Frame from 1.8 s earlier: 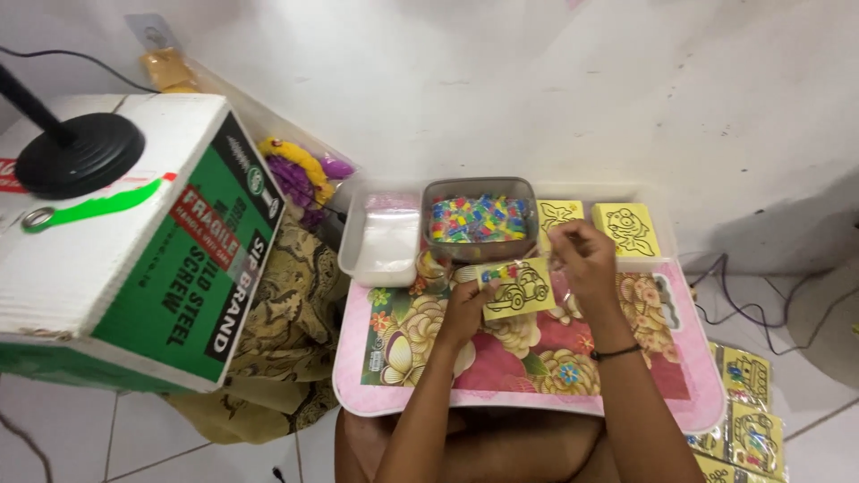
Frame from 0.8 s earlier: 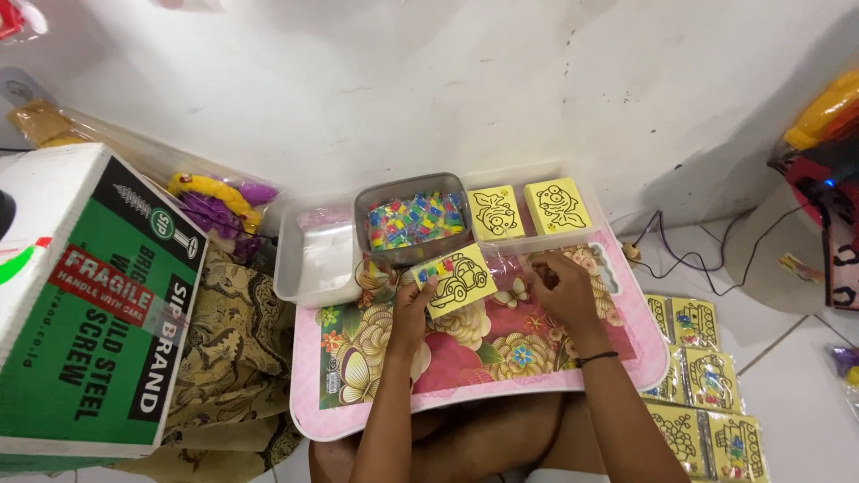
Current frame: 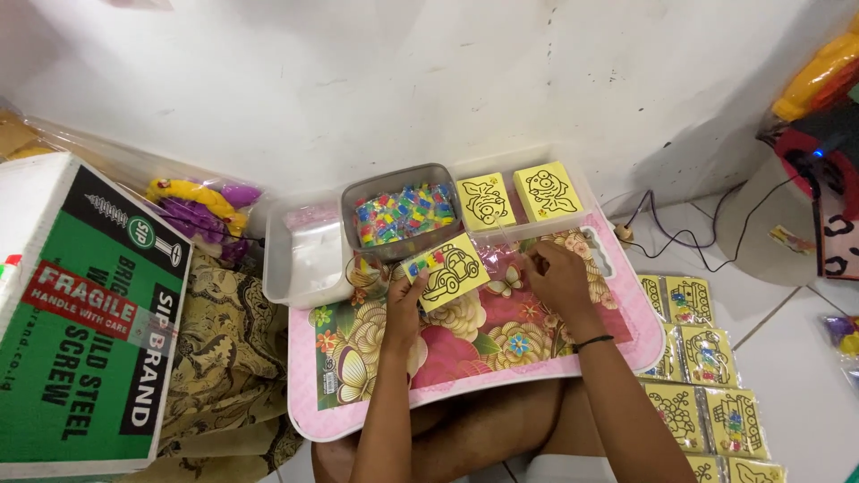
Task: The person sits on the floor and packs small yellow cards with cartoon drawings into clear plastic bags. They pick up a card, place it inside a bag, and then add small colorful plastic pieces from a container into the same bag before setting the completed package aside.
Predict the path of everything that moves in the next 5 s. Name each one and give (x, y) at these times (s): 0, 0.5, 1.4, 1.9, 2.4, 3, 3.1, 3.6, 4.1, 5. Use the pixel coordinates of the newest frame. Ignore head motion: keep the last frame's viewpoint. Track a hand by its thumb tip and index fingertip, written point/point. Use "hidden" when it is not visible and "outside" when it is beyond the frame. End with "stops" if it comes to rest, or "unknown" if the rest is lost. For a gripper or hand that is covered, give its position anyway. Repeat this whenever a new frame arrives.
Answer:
right hand: (522, 261)/(528, 260) (523, 260)/(530, 261) (523, 259)/(524, 253) (520, 273)/(517, 242) (527, 252)/(523, 245) (525, 258)/(528, 251) (524, 257)/(528, 250) (527, 257)/(528, 248) (539, 249)/(541, 247) (541, 247)/(543, 244)

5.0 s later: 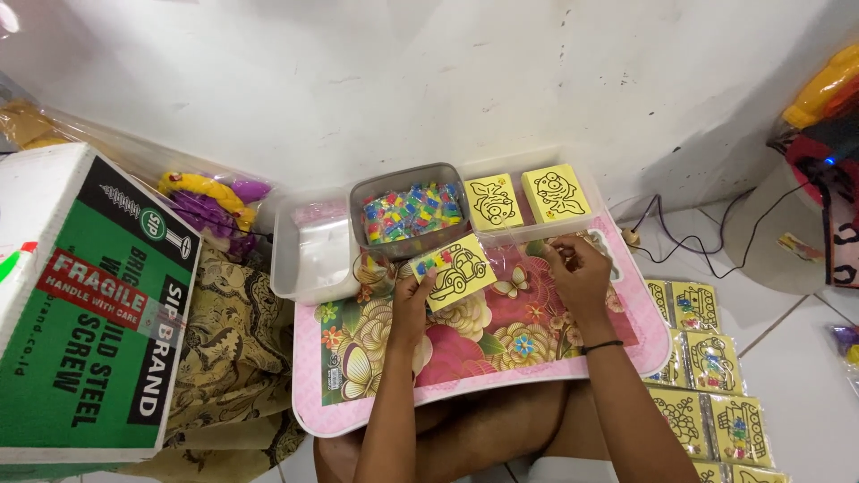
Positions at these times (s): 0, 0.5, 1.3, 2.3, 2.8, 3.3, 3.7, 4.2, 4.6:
clear plastic bag: (514, 258) (514, 257) (514, 254) (507, 261) (499, 264) (504, 271) (506, 276) (499, 276) (498, 269)
left hand: (427, 272)/(440, 287) (429, 269)/(442, 286) (424, 270)/(439, 285) (425, 272)/(436, 288) (426, 274)/(436, 290) (439, 274)/(445, 296) (448, 277)/(432, 308) (444, 275)/(423, 305) (439, 274)/(423, 303)
right hand: (548, 248)/(551, 245) (545, 255)/(546, 248) (537, 251)/(550, 230) (532, 246)/(529, 242) (482, 277)/(482, 260) (482, 277)/(484, 266) (482, 286)/(481, 277) (480, 279)/(479, 275) (498, 254)/(478, 262)

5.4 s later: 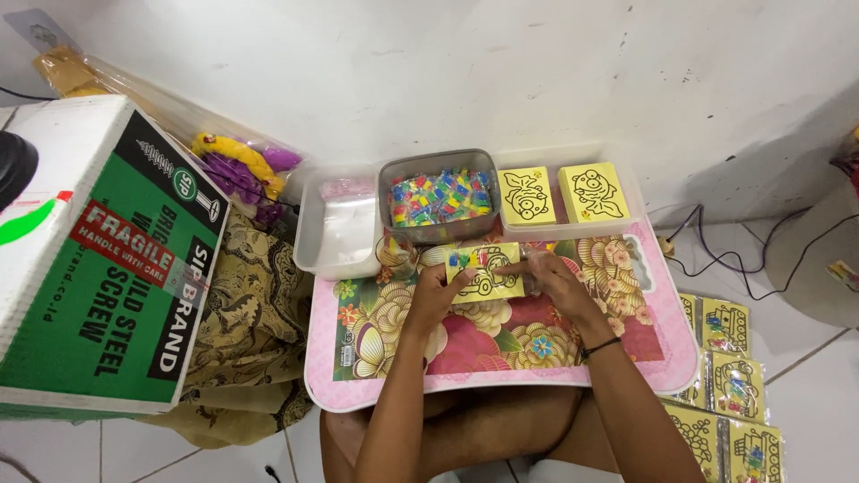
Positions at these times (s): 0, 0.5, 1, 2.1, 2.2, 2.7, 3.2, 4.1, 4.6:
yellow car card with colorful pieces: (485, 272) (484, 272) (485, 270) (489, 276) (490, 275) (490, 276) (486, 271) (488, 264) (508, 281)
clear plastic bag: (529, 268) (528, 268) (532, 265) (535, 269) (536, 268) (534, 269) (528, 266) (492, 260) (507, 274)
left hand: (474, 267)/(455, 293) (472, 268)/(460, 291) (470, 270)/(468, 288) (473, 275)/(473, 294) (471, 277)/(472, 290) (473, 278)/(477, 287) (475, 268)/(461, 295) (480, 272)/(487, 289) (475, 278)/(477, 263)
right hand: (537, 258)/(503, 267) (535, 260)/(506, 274) (536, 262)/(506, 255) (534, 265)/(523, 281) (532, 272)/(522, 278) (529, 267)/(493, 265) (533, 264)/(520, 234) (518, 267)/(523, 271) (524, 261)/(530, 274)

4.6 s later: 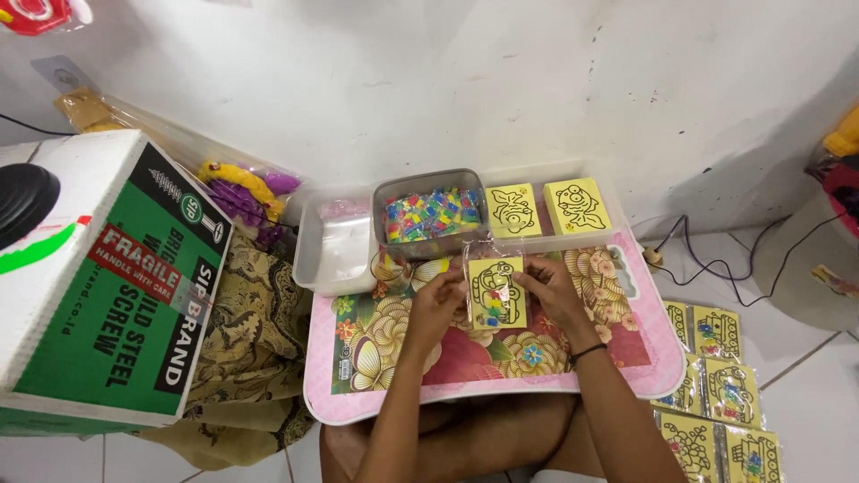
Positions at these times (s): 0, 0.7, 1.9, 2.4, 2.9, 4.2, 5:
yellow car card with colorful pieces: (497, 293) (488, 300) stops
clear plastic bag: (495, 286) (487, 294) (490, 303) stops
left hand: (466, 290)/(468, 276) (457, 282)/(457, 276) (458, 280)/(463, 282) (453, 278)/(462, 285) (456, 288)/(459, 284) (453, 283)/(459, 290) (478, 299)/(471, 307)
right hand: (511, 272)/(517, 285) (510, 282)/(524, 241) (509, 271)/(505, 269) (508, 271)/(505, 271) (511, 269)/(505, 268) (508, 276)/(506, 271) (502, 275)/(511, 279)

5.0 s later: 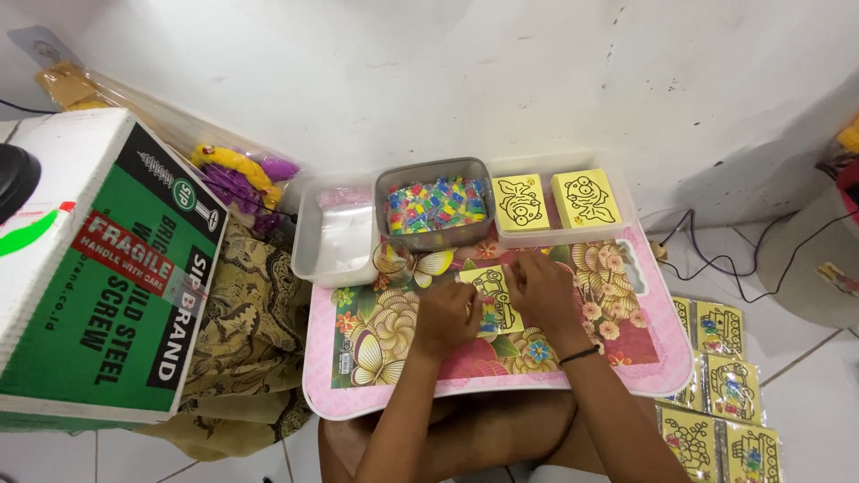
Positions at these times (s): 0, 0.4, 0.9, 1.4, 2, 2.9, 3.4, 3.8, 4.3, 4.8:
yellow car card with colorful pieces: (490, 299) (489, 289) (488, 290) (488, 289) (483, 293) (491, 299) (486, 299) (493, 296) (550, 316) (758, 365)
clear plastic bag: (490, 298) (489, 289) (488, 290) (488, 289) (483, 293) (491, 299) (486, 299) (493, 296) (550, 316) (758, 365)
left hand: (481, 292)/(474, 300) (486, 303)/(483, 293) (483, 294)/(481, 272) (482, 287)/(475, 263) (464, 278)/(461, 262) (455, 279)/(455, 263) (451, 277)/(452, 264) (447, 279)/(454, 267) (450, 281)/(460, 277) (457, 281)/(461, 275)
right hand: (506, 266)/(515, 271) (491, 314)/(499, 309) (486, 306)/(490, 284) (491, 302)/(486, 267) (481, 305)/(480, 263) (508, 269)/(512, 235) (508, 269)/(510, 242) (507, 274)/(514, 240) (574, 304)/(578, 276) (825, 368)/(851, 347)

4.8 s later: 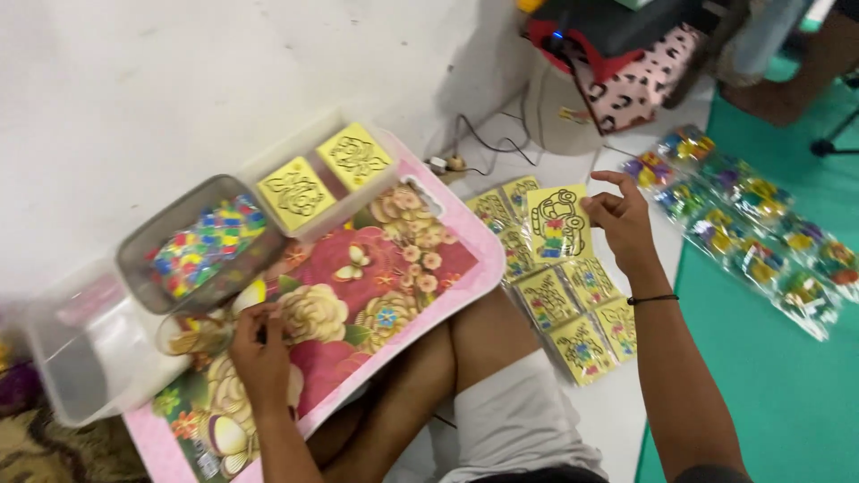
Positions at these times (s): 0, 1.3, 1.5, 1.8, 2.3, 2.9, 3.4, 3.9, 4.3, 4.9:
yellow car card with colorful pieces: (558, 224) (591, 275) stops
clear plastic bag: (558, 224) (591, 275) stops
right hand: (586, 204)/(594, 177) (542, 293)/(551, 266) (530, 305)/(538, 269) (531, 305)/(537, 269) (537, 302)/(539, 271) (492, 252)/(502, 222) (494, 249)/(497, 230) (494, 252)/(497, 229) (528, 242)/(531, 215) (525, 223)/(531, 202)

